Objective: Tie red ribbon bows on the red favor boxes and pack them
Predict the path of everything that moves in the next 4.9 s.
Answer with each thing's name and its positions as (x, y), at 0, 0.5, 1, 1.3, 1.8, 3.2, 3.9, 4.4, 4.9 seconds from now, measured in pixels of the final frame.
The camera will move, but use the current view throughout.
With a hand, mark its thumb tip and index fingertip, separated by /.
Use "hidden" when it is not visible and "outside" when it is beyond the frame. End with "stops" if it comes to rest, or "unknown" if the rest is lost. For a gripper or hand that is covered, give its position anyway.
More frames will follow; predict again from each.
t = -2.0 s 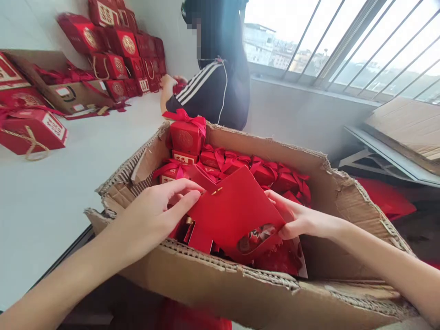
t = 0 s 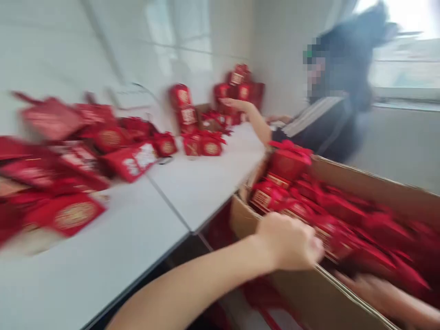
red favor box with round gold emblem and ribbon bow: (69, 214) (69, 214) (70, 230) (71, 241) (44, 252) (73, 244) (83, 247) (77, 249) (67, 256)
left hand: (320, 242)/(305, 241) (189, 228)/(195, 213) unknown

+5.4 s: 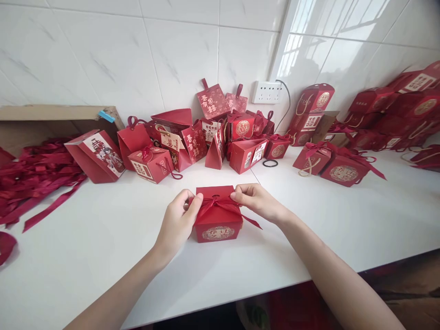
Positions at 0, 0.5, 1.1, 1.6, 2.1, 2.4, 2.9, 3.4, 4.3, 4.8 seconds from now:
red favor box with round gold emblem and ribbon bow: (218, 217) (218, 217) (220, 218) (218, 221) (224, 211) (302, 216) hidden hidden hidden hidden
left hand: (202, 194)/(193, 211) (202, 196)/(192, 212) (202, 200)/(203, 209) (186, 186)/(183, 199) (205, 200)/(199, 205) (276, 231)/(251, 228) unknown
right hand: (229, 193)/(241, 204) (230, 197)/(244, 206) (236, 200)/(243, 208) (249, 188)/(239, 181) (230, 245)/(231, 176) (297, 249)/(338, 163) unknown

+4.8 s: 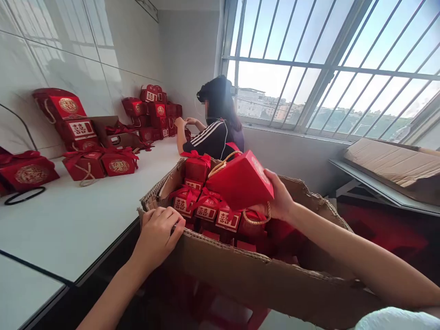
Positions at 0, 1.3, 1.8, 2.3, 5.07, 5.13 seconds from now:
red favor box with round gold emblem and ribbon bow: (241, 182) (226, 177) (223, 180) (193, 191) hidden hidden
left hand: (183, 220)/(182, 226) (180, 220)/(181, 228) (180, 222)/(181, 228) (227, 243)/(209, 204) outside outside
right hand: (260, 172)/(247, 179) (242, 167)/(232, 172) (228, 185)/(227, 167) (211, 186)/(197, 194) unknown

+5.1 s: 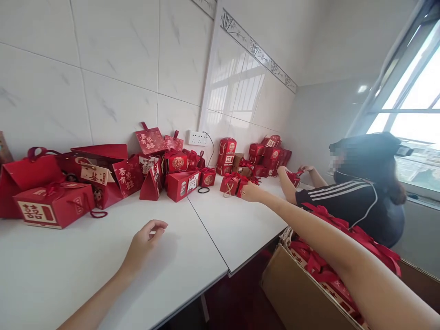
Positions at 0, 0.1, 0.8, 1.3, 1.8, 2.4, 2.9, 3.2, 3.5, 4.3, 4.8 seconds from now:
red favor box with double-happiness label and gold rope handle: (230, 185) (230, 185) (230, 185) (229, 186) (199, 192) (127, 207) (129, 219) (127, 218) (82, 207) (40, 204) (123, 219)
left hand: (164, 227)/(165, 228) (163, 227)/(165, 228) (158, 224)/(159, 228) (163, 226)/(164, 230) (159, 227)/(161, 230) (107, 214)/(103, 200) (115, 215)/(114, 201) (111, 212)/(114, 203) (45, 208)/(71, 202) outside/(6, 205) (105, 213)/(105, 206)

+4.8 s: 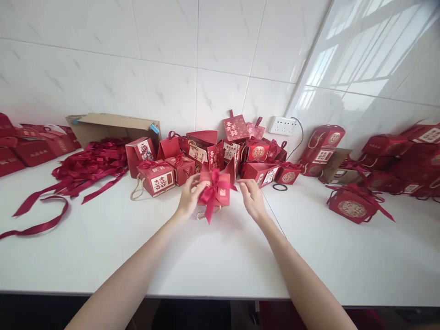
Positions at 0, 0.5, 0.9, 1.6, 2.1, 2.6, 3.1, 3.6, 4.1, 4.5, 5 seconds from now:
red favor box with double-happiness label and gold rope handle: (214, 190) (219, 207) (220, 210) (233, 232) (239, 269) (231, 278) (227, 255) (227, 294) (233, 296) (234, 288) (228, 285)
left hand: (205, 181)/(203, 176) (206, 180)/(212, 180) (207, 198)/(197, 209) (172, 148)/(167, 158) (230, 133)/(239, 131) (197, 189)/(195, 196) (212, 235)/(204, 241) (213, 241)/(194, 259) (221, 271)/(203, 275) (212, 258)/(203, 267) (205, 270)/(193, 281)
right hand: (241, 182)/(236, 182) (230, 187)/(235, 196) (235, 198)/(244, 219) (310, 165)/(302, 180) (264, 138)/(234, 137) (300, 206)/(308, 231) (242, 256)/(258, 256) (251, 262)/(264, 261) (250, 256)/(267, 273) (258, 266)/(269, 276) (251, 263)/(258, 268)

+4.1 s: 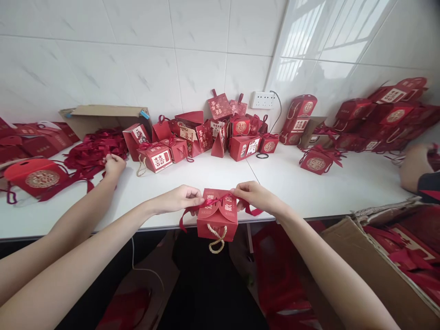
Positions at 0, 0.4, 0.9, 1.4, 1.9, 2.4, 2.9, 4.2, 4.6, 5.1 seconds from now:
left hand: (207, 200)/(197, 206) (201, 194)/(197, 203) (197, 201)/(191, 211) (197, 200)/(190, 210) (200, 190)/(194, 198) (192, 196)/(194, 195) (209, 180)/(212, 182) (211, 184)/(213, 192) (210, 180)/(214, 182) (201, 177)/(202, 187)
right hand: (227, 192)/(238, 201) (229, 193)/(239, 201) (226, 194)/(234, 201) (229, 195)/(234, 204) (216, 185)/(216, 192) (213, 188)/(205, 187) (211, 190)/(207, 191) (213, 186)/(216, 187) (215, 192)/(214, 192) (224, 188)/(221, 193)

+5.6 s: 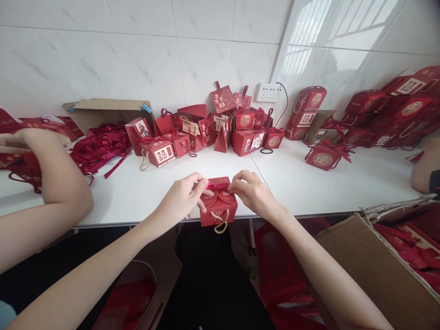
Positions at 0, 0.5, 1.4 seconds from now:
left hand: (210, 181)/(205, 193) (206, 187)/(205, 194) (198, 179)/(197, 191)
right hand: (233, 186)/(229, 191) (228, 186)/(234, 193) (238, 171)/(241, 176)

